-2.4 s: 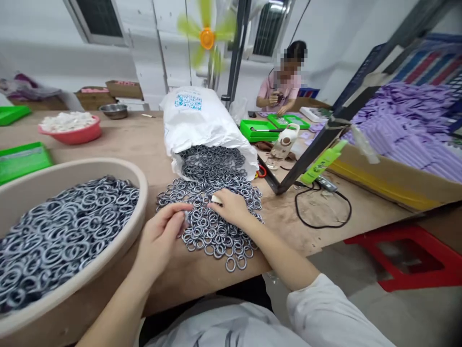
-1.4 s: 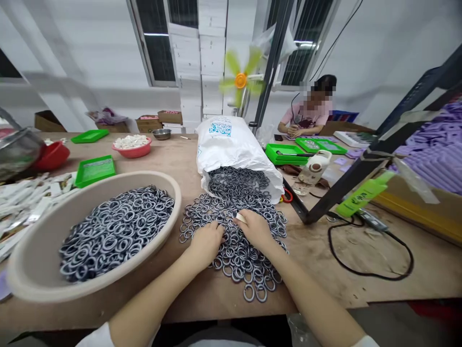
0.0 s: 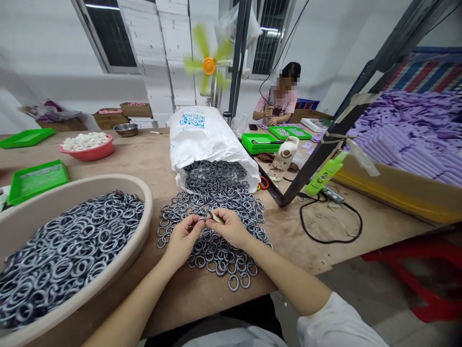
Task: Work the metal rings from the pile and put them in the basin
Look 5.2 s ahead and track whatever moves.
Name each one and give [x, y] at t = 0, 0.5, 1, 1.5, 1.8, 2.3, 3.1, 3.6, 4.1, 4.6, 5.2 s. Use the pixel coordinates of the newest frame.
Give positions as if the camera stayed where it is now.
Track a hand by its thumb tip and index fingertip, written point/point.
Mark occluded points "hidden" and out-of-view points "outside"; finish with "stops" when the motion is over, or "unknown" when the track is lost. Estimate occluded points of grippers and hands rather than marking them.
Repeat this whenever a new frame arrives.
small white trimming blade: [217, 219] [213, 220] [213, 221] [214, 218] [215, 219] [214, 221] [217, 215] [213, 224] [227, 193] [271, 128] [204, 215]
gray metal ring: [204, 218] [203, 221] [203, 221] [206, 221] [205, 221] [203, 222] [203, 223] [203, 225] [199, 227] [196, 224] [195, 222]
right hand: [203, 222]/[207, 223] [203, 225]/[208, 225] [202, 228]/[207, 227] [204, 225]/[208, 225] [206, 225]/[211, 226] [202, 227]/[210, 227] [207, 216]/[213, 221] [206, 219]/[211, 222] [216, 193]/[222, 198] [254, 131]/[252, 120] [195, 217]/[199, 220]

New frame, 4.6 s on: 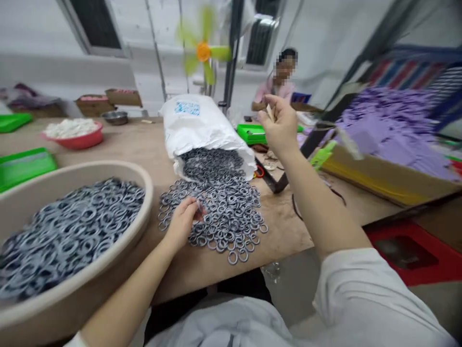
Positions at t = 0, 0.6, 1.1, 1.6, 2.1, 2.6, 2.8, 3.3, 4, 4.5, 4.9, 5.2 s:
small white trimming blade: [271, 113] [206, 196] [207, 199] [209, 202] [213, 197] [211, 197] [210, 198] [209, 200] [208, 203] [207, 206] [187, 189] [191, 186]
left hand: [201, 204]/[202, 207] [204, 202]/[205, 208] [197, 200]/[197, 208] [194, 195]/[199, 202] [200, 203]/[204, 204] [203, 202]/[202, 206] [203, 202]/[204, 209] [203, 200]/[204, 210] [200, 198]/[196, 208] [202, 202]/[202, 210] [98, 218]/[102, 210] [154, 222]/[159, 212]
right hand: [255, 115]/[253, 105] [198, 197]/[201, 201] [198, 208]/[204, 214] [196, 205]/[204, 204] [204, 198]/[209, 201] [199, 200]/[202, 199] [196, 203]/[199, 200] [197, 205]/[204, 202] [195, 208]/[209, 217] [195, 207]/[201, 204] [184, 196]/[187, 196] [185, 193]/[191, 197]

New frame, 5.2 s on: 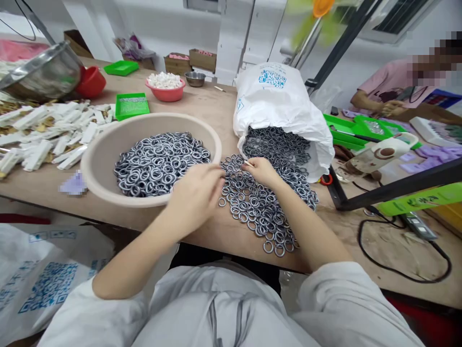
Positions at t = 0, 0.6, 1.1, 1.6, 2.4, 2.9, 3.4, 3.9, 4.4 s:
small white trimming blade: [248, 164] [279, 189] hidden hidden [269, 186] [263, 195] hidden hidden hidden
gray metal ring: [243, 168] [263, 190] [255, 193] [254, 194] [253, 188] [254, 191] [249, 193] [250, 193] [250, 188]
left hand: [222, 181]/[224, 175] [265, 186]/[258, 199] [258, 185]/[251, 197] [260, 186]/[251, 199] [253, 183]/[252, 189] [257, 182]/[250, 194] [254, 179]/[247, 192] stops
right hand: [240, 168]/[244, 174] [265, 185]/[265, 189] [255, 195]/[256, 203] [256, 194]/[259, 205] [255, 186]/[257, 191] [249, 194]/[251, 187] [251, 194]/[252, 202] [250, 194]/[253, 204] [250, 189]/[257, 202]

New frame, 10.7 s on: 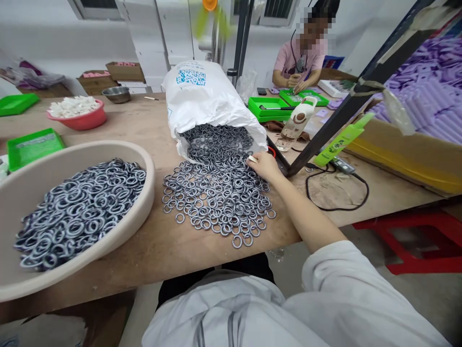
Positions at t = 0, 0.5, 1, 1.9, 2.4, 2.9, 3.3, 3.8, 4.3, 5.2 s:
small white trimming blade: [253, 158] [227, 206] [213, 189] [212, 179] [211, 175] [216, 188] [212, 190] hidden hidden [212, 182]
gray metal ring: hidden [207, 187] [204, 190] [209, 205] [188, 193] hidden hidden hidden hidden hidden
gray metal ring: hidden hidden hidden hidden hidden [207, 194] [202, 189] [201, 198] [212, 205] hidden
right hand: [247, 162]/[251, 166] [207, 185]/[212, 190] [199, 196]/[204, 190] [210, 183]/[223, 196] [205, 180]/[213, 184] [203, 189]/[213, 198] [201, 189]/[206, 194] [198, 198]/[213, 204] [213, 173]/[224, 186] [207, 187]/[210, 183]

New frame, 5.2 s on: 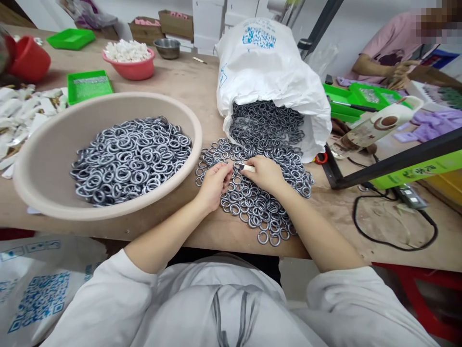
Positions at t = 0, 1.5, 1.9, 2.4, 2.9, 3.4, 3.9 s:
small white trimming blade: [248, 168] [259, 172] [257, 171] [257, 172] [257, 173] [254, 178] [253, 177]
gray metal ring: [240, 169] [244, 174] [243, 173] [241, 180] [239, 179] [242, 173] [245, 174]
left hand: [234, 165]/[229, 173] [249, 171]/[239, 178] [247, 167]/[243, 179] [244, 166]/[234, 181] [243, 166]/[239, 182] [242, 164]/[241, 175] [249, 172]/[244, 179]
right hand: [242, 171]/[245, 168] [246, 170]/[243, 173] [247, 171]/[243, 170] [242, 181]/[247, 192] [248, 172]/[251, 178] [241, 179]/[246, 179] [243, 181]/[247, 174]

